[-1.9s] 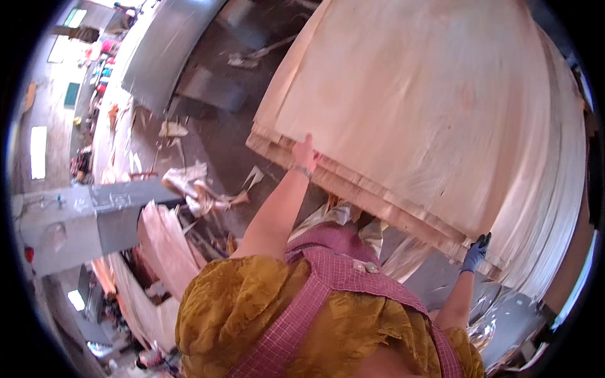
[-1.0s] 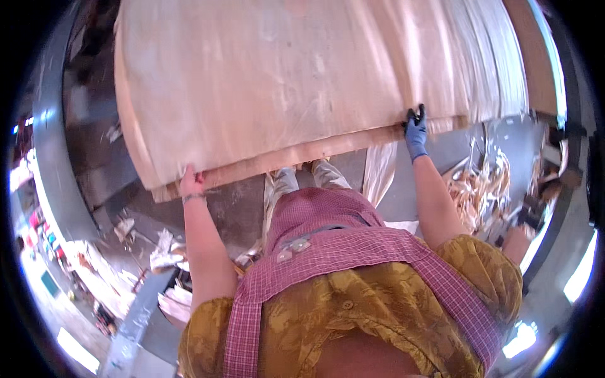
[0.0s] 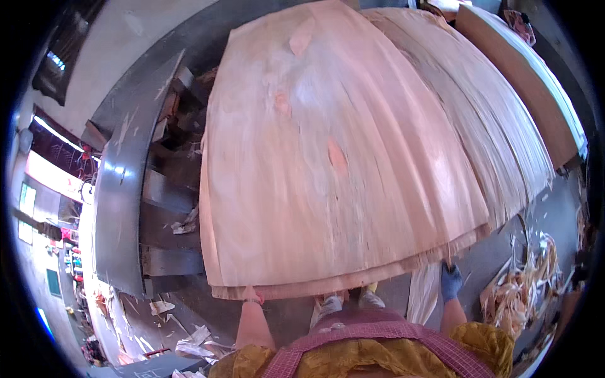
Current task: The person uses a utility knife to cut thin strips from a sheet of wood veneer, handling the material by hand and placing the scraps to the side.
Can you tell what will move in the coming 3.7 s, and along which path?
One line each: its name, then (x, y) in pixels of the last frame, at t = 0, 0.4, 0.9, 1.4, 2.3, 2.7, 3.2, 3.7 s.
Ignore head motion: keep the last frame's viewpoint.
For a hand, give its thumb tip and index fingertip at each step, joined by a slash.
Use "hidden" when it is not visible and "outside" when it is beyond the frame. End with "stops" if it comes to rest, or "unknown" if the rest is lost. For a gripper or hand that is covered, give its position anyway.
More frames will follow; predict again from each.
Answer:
long thin bamboo stick: hidden (487, 246) (428, 236) (207, 198) hidden hidden (77, 262) (79, 267)
small utility knife: hidden hidden hidden (239, 225) hidden hidden (91, 276) (90, 284)
left hand: (248, 278)/(253, 280) (225, 234)/(216, 222) unknown
right hand: (445, 264)/(449, 270) (485, 275)/(487, 284) (423, 256)/(425, 264) (239, 229)/(243, 232) (111, 293)/(114, 293) (103, 279)/(106, 278) (89, 276)/(92, 278) (90, 285)/(92, 286)

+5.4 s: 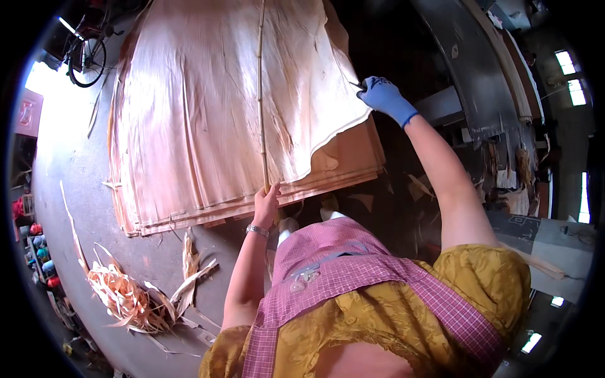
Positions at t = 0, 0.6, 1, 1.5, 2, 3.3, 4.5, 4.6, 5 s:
large creased veneer sheet with dark streaks: (255, 99) (238, 75) (224, 76) (224, 75) (258, 80) (440, 46) (447, 55) (448, 54) (448, 50)
long thin bamboo stick: (261, 99) (266, 95) (270, 92) (332, 174) (397, 181) hidden hidden hidden hidden
small utility knife: (359, 86) (223, 94) (287, 161) (330, 136) (399, 146) (498, 113) stops
left hand: (277, 183)/(277, 193) (300, 194)/(276, 184) (280, 173)/(282, 176) (247, 190)/(264, 187) (224, 204)/(231, 197) (451, 89)/(453, 93) (463, 127)/(465, 128) (465, 130)/(468, 132) (460, 109)/(463, 112)
right hand: (356, 93)/(364, 87) (219, 109)/(224, 98) (284, 167)/(285, 159) (315, 142)/(317, 149) (388, 149)/(388, 154) (496, 113)/(495, 114) (500, 115)/(499, 118) stops

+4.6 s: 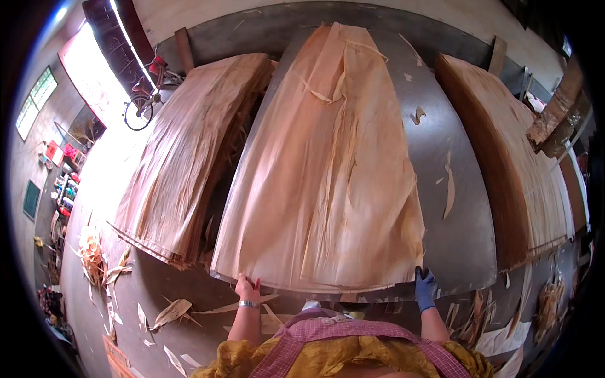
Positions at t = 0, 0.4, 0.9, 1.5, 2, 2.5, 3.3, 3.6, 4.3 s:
large creased veneer sheet with dark streaks: (323, 165) (333, 159) (332, 164) (322, 155) (324, 156) (332, 161) (332, 166) (319, 185) (342, 158)
small utility knife: (423, 271) (428, 264) (432, 274) (414, 245) (428, 248) (432, 263) (437, 258) (426, 264) (404, 277)
left hand: (241, 269)/(246, 273) (241, 240)/(245, 246) (244, 262)/(249, 267) (225, 238)/(230, 243) (237, 251)/(241, 254) (244, 249)/(245, 254) (246, 251)/(248, 257) (236, 256)/(239, 262) (279, 256)/(270, 253)
right hand: (418, 267)/(423, 271) (426, 260)/(428, 268) (429, 271)/(433, 275) (408, 246)/(413, 248) (424, 251)/(429, 255) (428, 260)/(431, 265) (430, 257)/(436, 261) (420, 263)/(426, 266) (399, 278)/(404, 279)

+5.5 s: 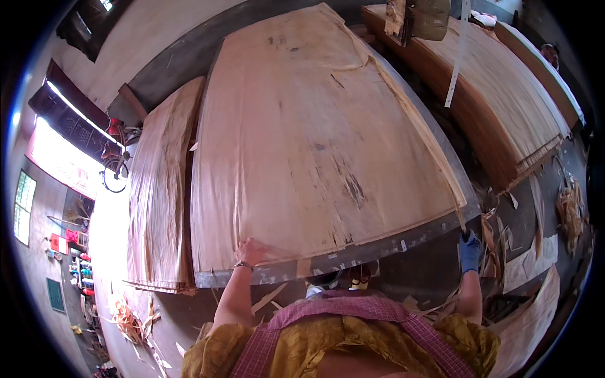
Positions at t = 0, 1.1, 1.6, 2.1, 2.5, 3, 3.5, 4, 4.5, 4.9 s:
large creased veneer sheet with dark streaks: (312, 151) (312, 148) (305, 146) (310, 149) (311, 148) (315, 152) (317, 151) (299, 153) (331, 143) (331, 143)
long thin bamboo stick: (425, 142) (388, 135) (375, 134) (408, 156) (443, 156) (424, 142) (420, 145) (283, 153) (250, 189) (235, 176)
small utility knife: (467, 232) (427, 214) (419, 205) (450, 232) (468, 262) (453, 206) (458, 212) (330, 226) (301, 263) (391, 325)
left hand: (266, 250)/(250, 239) (226, 255)/(230, 259) (223, 255)/(227, 259) (229, 262)/(230, 267) (224, 261)/(229, 268) (227, 262)/(231, 267) (225, 264)/(230, 268) (229, 267)/(232, 271) (229, 273)/(232, 275) (298, 257)/(294, 250)
right hand: (461, 233)/(466, 233) (416, 218)/(428, 210) (410, 212)/(421, 207) (446, 232)/(456, 232) (465, 260)/(471, 260) (445, 211)/(461, 201) (448, 212)/(458, 210) (320, 228)/(328, 234) (296, 268)/(301, 263) (384, 328)/(386, 327)

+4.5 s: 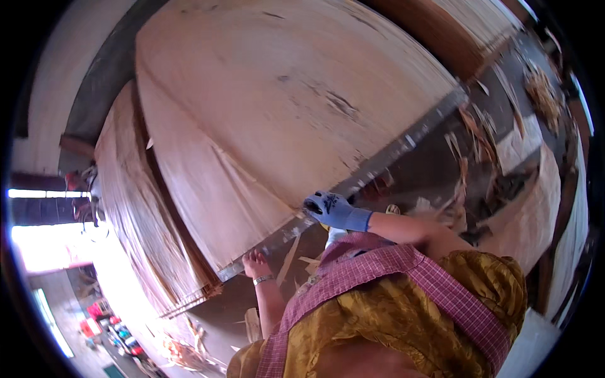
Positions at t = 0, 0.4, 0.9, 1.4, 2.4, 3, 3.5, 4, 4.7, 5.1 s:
long thin bamboo stick: (222, 154) (179, 121) stops
small utility knife: (312, 203) (424, 228) (450, 258) (396, 283) (397, 270) (449, 281) (530, 284) (557, 248) (409, 131) (368, 79)
veneer piece with a knot hole: hidden (449, 230) (449, 230) (449, 230) (425, 257) (448, 258) (474, 260) (490, 188) (350, 104) (331, 88)
left hand: (243, 253)/(247, 254) (306, 197)/(298, 192) (435, 127)/(436, 121) (451, 106)/(455, 103) (390, 249)/(390, 236) (393, 252)/(394, 243) (489, 225)/(488, 247) (513, 206)/(518, 191) (265, 19)/(271, 11) outside
right hand: (309, 210)/(312, 203) (420, 233)/(420, 231) (449, 256)/(446, 259) (399, 281)/(392, 285) (398, 274)/(396, 275) (444, 279)/(439, 276) (524, 278)/(517, 272) (540, 252)/(544, 238) (407, 138)/(401, 133) (370, 92)/(364, 88)

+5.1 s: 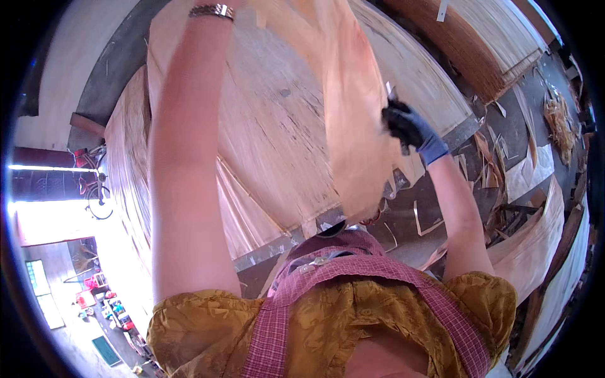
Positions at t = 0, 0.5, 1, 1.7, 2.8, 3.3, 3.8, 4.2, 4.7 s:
small utility knife: (390, 94) (427, 91) (455, 90) (449, 58) (429, 175) (436, 176) (403, 136) (331, 133) (322, 59)
veneer piece with a knot hole: (352, 94) (385, 75) (305, 116) (295, 116) (337, 135) (345, 129) (334, 137) (323, 130) (326, 136)
long curved veneer strip: hidden hidden (383, 141) (387, 45) (371, 71) stops
left hand: outside (239, 4)/(247, 0) (228, 88)/(234, 84) (238, 71)/(243, 67) (278, 119)/(265, 111) (250, 87)/(245, 85) (254, 112)/(243, 110) (297, 121)/(283, 99) (303, 115)/(292, 95)
right hand: (390, 109)/(384, 103) (438, 138)/(441, 130) (440, 108)/(448, 102) (443, 71)/(450, 62) (425, 184)/(429, 179) (434, 186)/(437, 179) (402, 145)/(403, 128) (334, 141)/(339, 122) (314, 67)/(317, 76)

